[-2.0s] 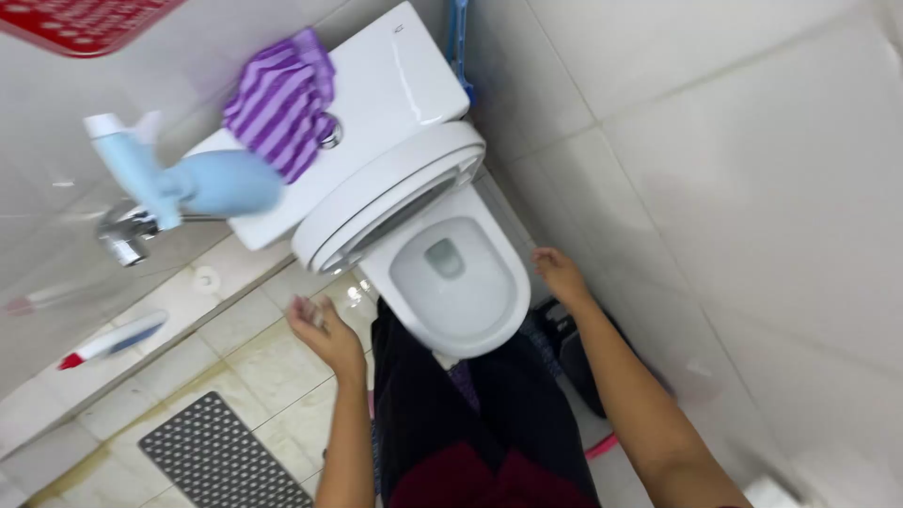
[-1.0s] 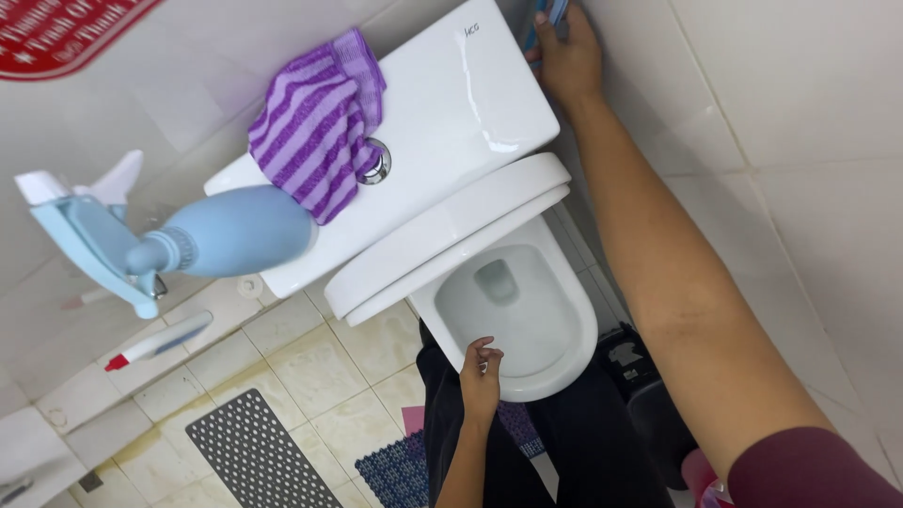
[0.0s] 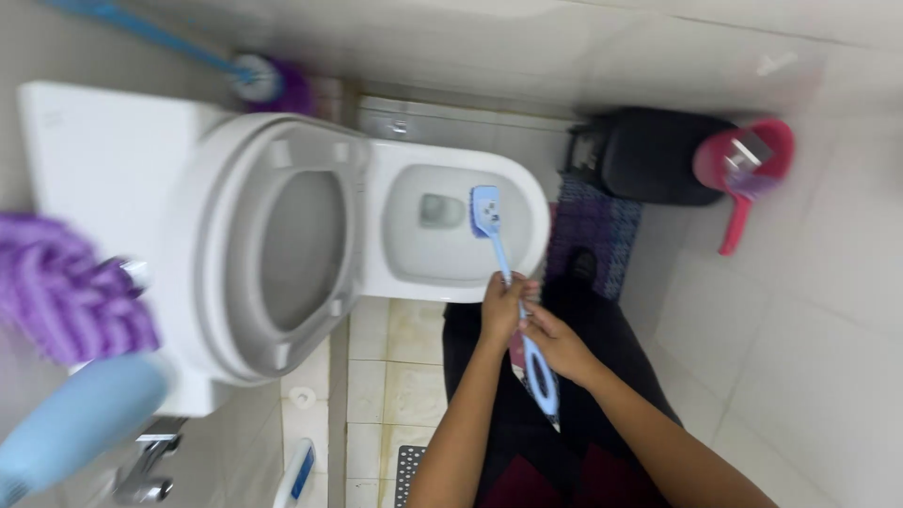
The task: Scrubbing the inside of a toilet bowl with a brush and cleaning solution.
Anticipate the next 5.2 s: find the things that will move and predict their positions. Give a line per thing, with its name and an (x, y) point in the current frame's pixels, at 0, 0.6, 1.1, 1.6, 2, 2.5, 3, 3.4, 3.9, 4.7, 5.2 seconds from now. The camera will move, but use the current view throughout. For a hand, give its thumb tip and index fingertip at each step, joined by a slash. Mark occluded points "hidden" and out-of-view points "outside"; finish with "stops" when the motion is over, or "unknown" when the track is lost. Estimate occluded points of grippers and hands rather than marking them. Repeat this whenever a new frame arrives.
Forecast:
light blue toilet brush: (512, 289) (651, 268) (653, 269) (629, 286) (653, 294) outside outside outside outside outside outside
white hand scrub brush: (746, 151) (772, 148) (730, 156) (695, 151) (695, 151) (695, 151) (695, 151) hidden hidden hidden hidden
pink plastic water dipper: (742, 164) (742, 164) (742, 164) (742, 164) (759, 178) (688, 381) outside outside outside outside outside
purple Downy sachet: (756, 182) (756, 182) (756, 182) (756, 182) (773, 185) (720, 364) outside outside outside outside outside
left hand: (520, 275)/(524, 275) (645, 270)/(644, 272) (625, 263)/(649, 270) (606, 282)/(626, 290) (632, 289)/(645, 294) (624, 468)/(581, 448) outside outside outside outside outside
right hand: (523, 325)/(518, 303) (754, 166)/(785, 128) (743, 170)/(738, 163) (704, 190)/(693, 192) (766, 189)/(751, 192) (728, 356)/(712, 360) outside outside outside outside outside

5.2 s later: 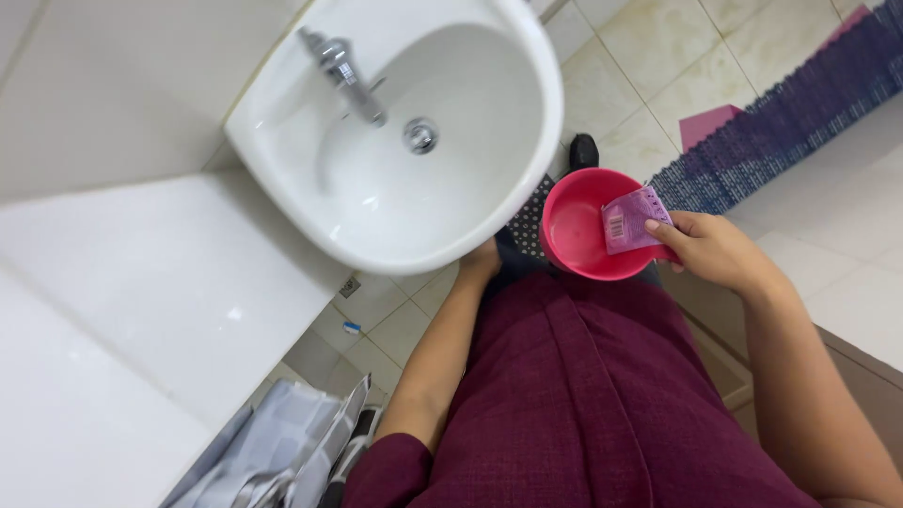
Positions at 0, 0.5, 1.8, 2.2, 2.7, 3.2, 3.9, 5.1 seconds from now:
light blue toilet brush: (520, 167) (657, 33) outside outside outside stops
pink plastic water dipper: (598, 224) (754, 76) (770, 69) (769, 62) outside outside outside outside
purple Downy sachet: (635, 220) (786, 86) (806, 64) (806, 56) outside outside (470, 34) outside
left hand: (497, 227)/(491, 207) (635, 57)/(638, 57) outside outside outside (493, 159)/(451, 128) (456, 96)/(400, 43) outside
right hand: (645, 228)/(651, 253) (799, 92)/(783, 116) (819, 72)/(809, 107) (819, 64)/(810, 100) outside/(834, 1) outside outside (535, 17)/(532, 13)

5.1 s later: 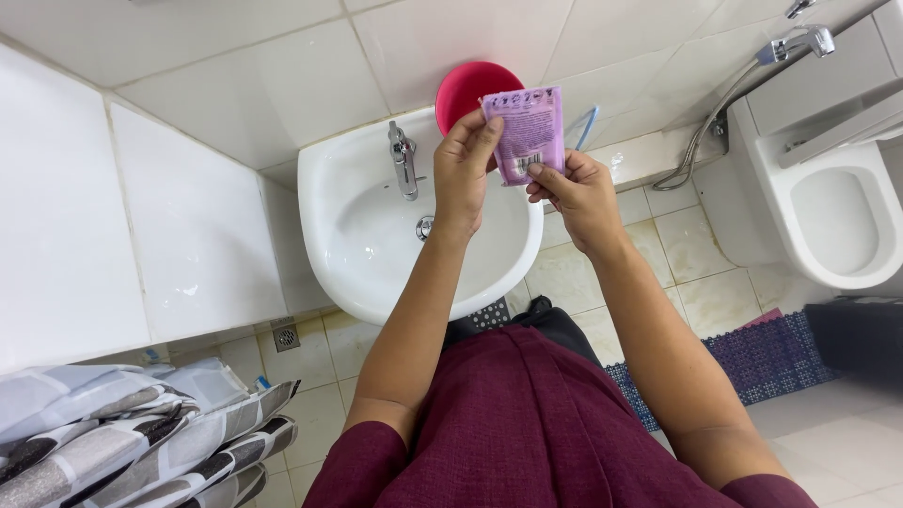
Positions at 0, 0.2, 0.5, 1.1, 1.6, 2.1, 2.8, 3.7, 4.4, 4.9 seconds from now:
purple Downy sachet: (525, 134) (523, 126) (525, 120) (528, 132) (530, 160) (541, 163) (516, 158) (514, 142) (496, 134) (502, 110)
left hand: (493, 121)/(502, 112) (522, 134)/(526, 129) (514, 119)/(520, 127) (536, 128)/(513, 89) (530, 122)/(531, 123) (539, 131)/(541, 126) (513, 115)/(520, 119) (498, 104)/(507, 105) (467, 84)/(480, 86) (489, 78)/(493, 82)
right hand: (534, 169)/(534, 168) (532, 162)/(531, 150) (530, 155)/(532, 150) (562, 112)/(547, 122) (561, 136)/(540, 142) (554, 141)/(550, 143) (525, 136)/(534, 141) (528, 107)/(522, 113) (532, 100)/(528, 112) (523, 89)/(494, 110)

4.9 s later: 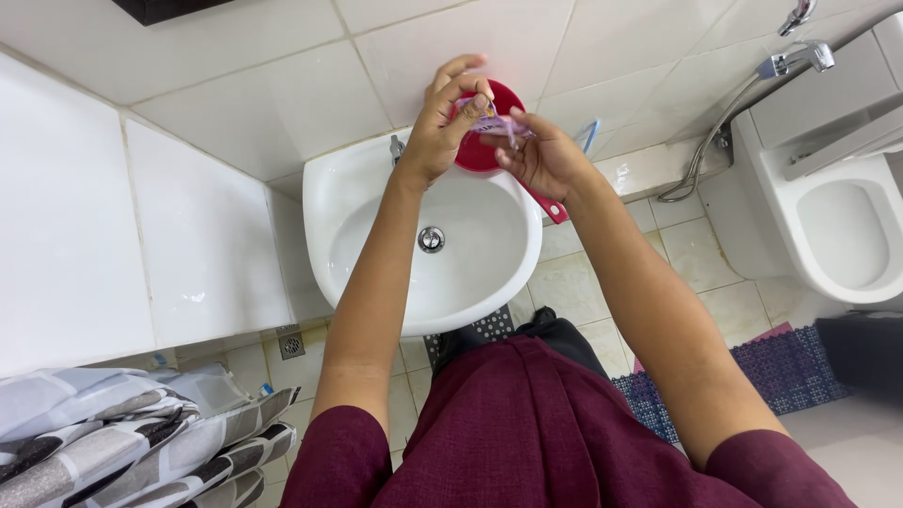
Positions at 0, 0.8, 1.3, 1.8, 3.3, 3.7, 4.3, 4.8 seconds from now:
purple Downy sachet: (498, 126) (501, 94) (504, 99) (503, 105) (501, 93) (496, 100) (498, 111) (498, 102)
left hand: (484, 96)/(488, 99) (470, 103)/(469, 87) (471, 96)/(479, 98) (479, 106)/(479, 107) (493, 111)/(487, 95) (471, 94)/(474, 86) (438, 98)/(449, 92) (488, 108)/(463, 81)
right hand: (520, 106)/(492, 126) (524, 92)/(519, 90) (526, 88)/(520, 90) (518, 82)/(513, 94) (494, 99)/(494, 102) (512, 94)/(505, 102) (547, 104)/(534, 101) (563, 65)/(516, 88)

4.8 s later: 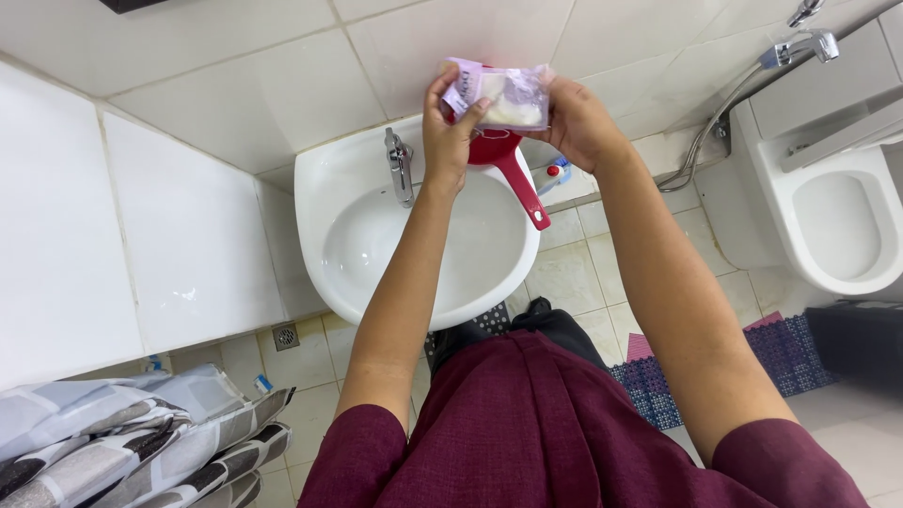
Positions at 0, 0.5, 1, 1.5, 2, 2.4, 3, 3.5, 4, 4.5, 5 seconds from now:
purple Downy sachet: (498, 96) (497, 103) (525, 165) (545, 185) (568, 184) (566, 205) (566, 214) (585, 185) (570, 203) (587, 248) (620, 283)
left hand: (488, 102)/(461, 73) (474, 108)/(444, 81) (531, 98)/(533, 98) (551, 136)/(546, 140) (561, 137)/(570, 124) (568, 143)/(576, 139) (577, 158)/(580, 154) (567, 151)/(579, 152) (554, 145)/(567, 151) (601, 217)/(605, 194) (621, 247)/(619, 244)
right hand: (567, 58)/(518, 82) (549, 84)/(533, 92) (556, 102)/(550, 112) (573, 142)/(577, 142) (578, 114)/(571, 136) (590, 140)/(585, 169) (577, 154)/(581, 166) (606, 132)/(597, 159) (613, 168)/(600, 178) (609, 216)/(610, 212) (641, 240)/(644, 243)

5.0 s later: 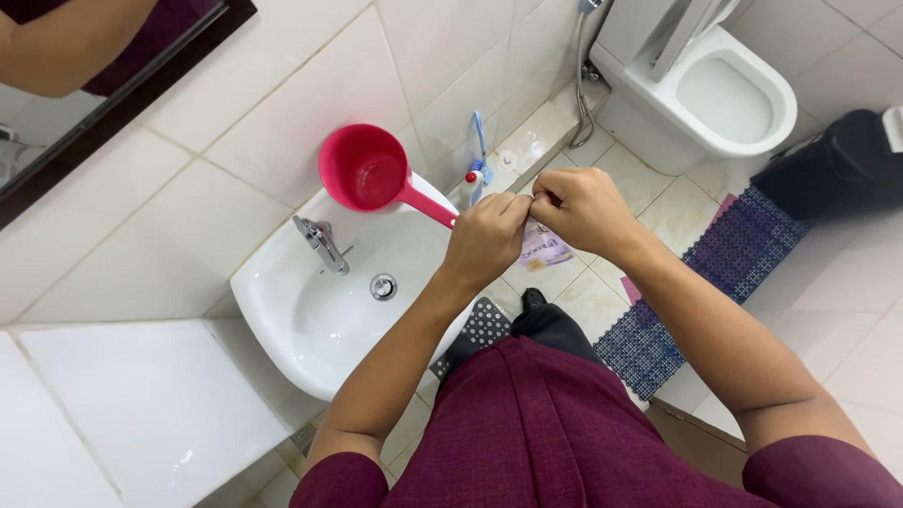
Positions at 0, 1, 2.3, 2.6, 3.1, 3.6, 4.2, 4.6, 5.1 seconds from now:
purple Downy sachet: (542, 243) (526, 240) (739, 279) (751, 265) (697, 279) (489, 245) (369, 140) (368, 119) (367, 126)
left hand: (525, 213)/(522, 211) (511, 218)/(520, 212) (734, 273)/(744, 259) (757, 257)/(755, 250) (679, 239)/(676, 232) (478, 213)/(473, 202) (345, 174)/(357, 135) (356, 158)/(360, 129) (350, 153)/(341, 130)
right hand: (537, 199)/(543, 200) (537, 216)/(539, 221) (733, 252)/(731, 260) (754, 232)/(747, 252) (668, 217)/(671, 221) (490, 185)/(462, 221) (397, 135)/(384, 130) (387, 104)/(378, 96) (376, 115)/(371, 109)

